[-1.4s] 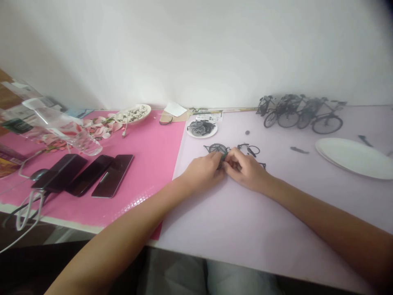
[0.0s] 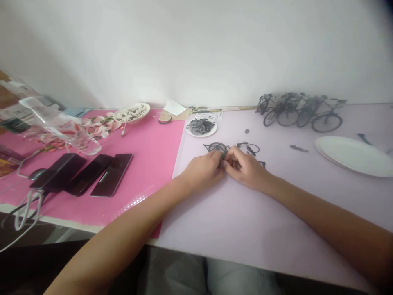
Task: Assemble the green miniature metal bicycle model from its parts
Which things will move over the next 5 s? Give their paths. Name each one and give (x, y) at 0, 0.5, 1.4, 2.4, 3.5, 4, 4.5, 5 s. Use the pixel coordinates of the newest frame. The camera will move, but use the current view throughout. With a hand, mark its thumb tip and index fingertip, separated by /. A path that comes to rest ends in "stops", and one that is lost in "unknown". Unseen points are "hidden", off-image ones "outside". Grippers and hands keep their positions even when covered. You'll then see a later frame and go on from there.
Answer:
left hand: (221, 168)/(221, 164) (221, 168)/(221, 164) (221, 169)/(221, 164) (220, 168)/(221, 164) (219, 165)/(219, 166) (219, 163)/(220, 163) (221, 161)/(225, 155) (221, 161)/(224, 154)

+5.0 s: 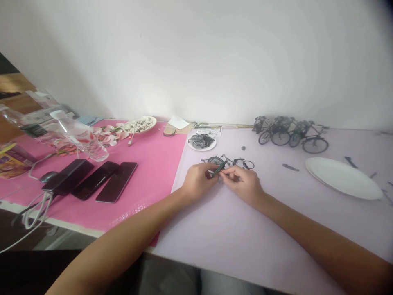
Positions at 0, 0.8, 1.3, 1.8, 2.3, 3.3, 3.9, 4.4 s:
green miniature bicycle model, partly assembled: (217, 166) (218, 164) (217, 162) (219, 163) (221, 163) (212, 161) (207, 157) (206, 157)
left hand: (217, 175)/(221, 168) (220, 170)/(220, 165) (217, 165)/(218, 161) (217, 163)/(217, 159) (220, 166)/(220, 160) (218, 161)/(218, 159) (210, 154)/(209, 154) (208, 154)/(209, 157)
right hand: (223, 174)/(223, 175) (233, 167)/(237, 173) (229, 164)/(226, 158) (226, 166)/(225, 159) (231, 163)/(230, 155) (230, 164)/(229, 161) (248, 144)/(247, 150) (238, 166)/(239, 160)

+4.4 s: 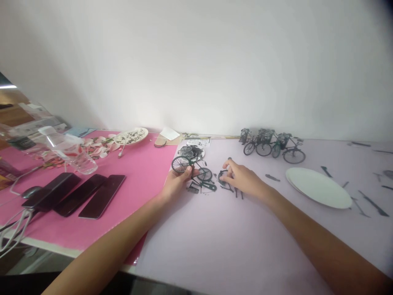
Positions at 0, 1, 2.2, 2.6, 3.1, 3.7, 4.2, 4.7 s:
right hand: (223, 177)/(224, 171) (229, 180)/(228, 177) (209, 174)/(209, 173) (211, 176)/(210, 177) (213, 177)/(210, 177) (214, 176)/(212, 177) (213, 177)/(212, 178) (212, 178)/(210, 180)

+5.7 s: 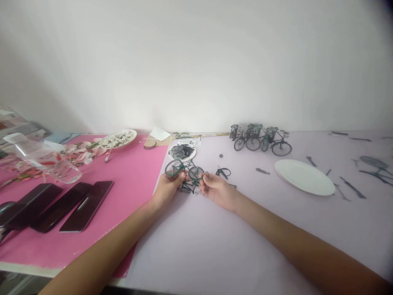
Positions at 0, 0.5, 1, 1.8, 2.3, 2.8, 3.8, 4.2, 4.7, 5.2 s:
green miniature bicycle model, partly assembled: (184, 174) (184, 174) (184, 174) (184, 174) (185, 174) (185, 175) (187, 167) (183, 163) (181, 163) (181, 171)
left hand: (186, 173)/(186, 174) (186, 172)/(186, 172) (185, 173)/(186, 176) (186, 174)/(186, 176) (187, 176)/(187, 180) (187, 175)/(187, 179) (187, 172)/(189, 167) (192, 180)/(198, 166) (187, 173)/(191, 170) (172, 180)/(173, 185)
right hand: (203, 177)/(201, 177) (203, 178)/(201, 177) (203, 179)/(200, 178) (201, 181)/(196, 177) (199, 186)/(193, 186) (199, 186)/(195, 184) (198, 182)/(195, 180) (190, 176)/(189, 171) (233, 151)/(228, 153) (224, 166)/(220, 169)

